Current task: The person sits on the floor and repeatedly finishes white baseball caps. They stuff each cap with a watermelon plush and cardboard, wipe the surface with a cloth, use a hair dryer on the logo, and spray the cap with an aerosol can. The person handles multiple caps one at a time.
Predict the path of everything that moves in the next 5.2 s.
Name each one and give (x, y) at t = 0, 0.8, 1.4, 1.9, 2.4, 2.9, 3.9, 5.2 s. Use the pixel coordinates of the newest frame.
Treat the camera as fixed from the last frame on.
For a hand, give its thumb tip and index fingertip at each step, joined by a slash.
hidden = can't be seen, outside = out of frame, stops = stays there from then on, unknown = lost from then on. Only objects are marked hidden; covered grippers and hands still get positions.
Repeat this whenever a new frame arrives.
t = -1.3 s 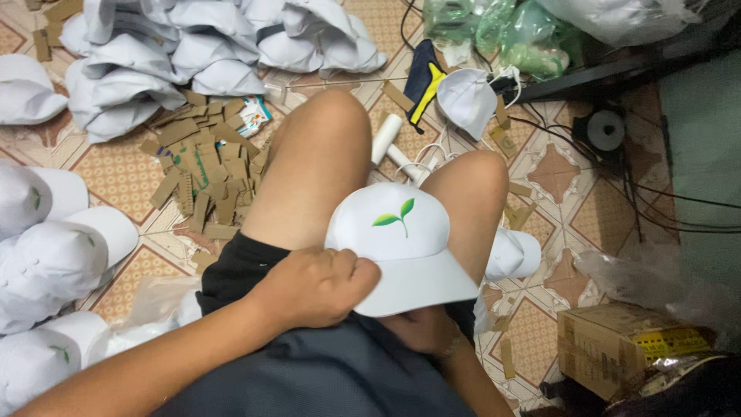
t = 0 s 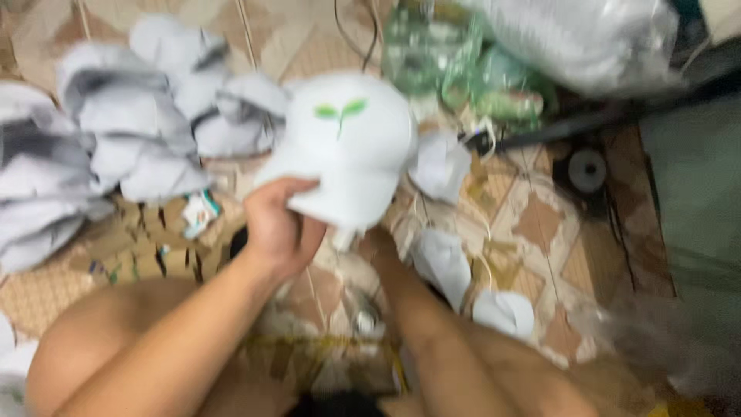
white baseball cap with green sprout logo: (345, 145) (381, 97) (421, 141) (386, 170) (376, 191) (385, 188) (430, 172) (379, 231)
white handheld steamer-style dryer: (350, 237) (587, 209) (674, 282) (627, 282) (581, 301) (601, 282) (595, 274) (526, 303)
left hand: (307, 179)/(326, 149) (266, 168)/(318, 84) (302, 168)/(350, 111) (280, 174)/(311, 145) (270, 188)/(310, 152) (279, 189)/(320, 152) (328, 194)/(374, 149) (298, 254)/(344, 192)
right hand: (352, 235)/(354, 226) (532, 192)/(517, 211) (590, 265)/(575, 271) (555, 293)/(555, 273) (554, 287)/(555, 269) (558, 285)/(559, 265) (538, 285)/(540, 261) (503, 298)/(498, 270)

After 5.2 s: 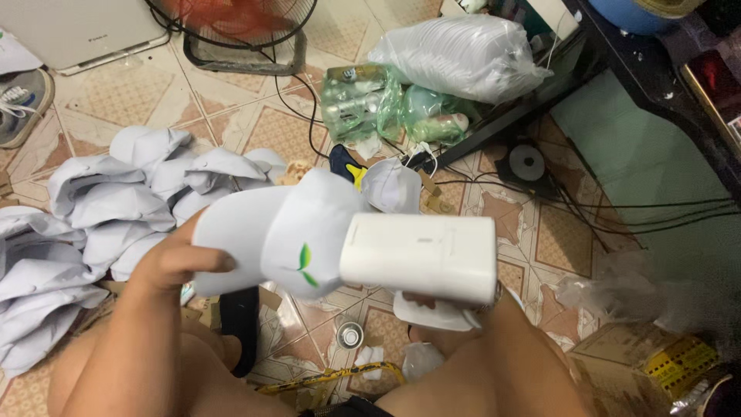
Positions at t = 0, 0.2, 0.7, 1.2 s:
white baseball cap with green sprout logo: (285, 236) (293, 223) (320, 228) (320, 227)
white handheld steamer-style dryer: (421, 264) (415, 255) (410, 246) (403, 249)
left hand: (217, 264)/(253, 214) (245, 260)/(280, 215) (288, 270)/(301, 255) (297, 269)/(300, 256)

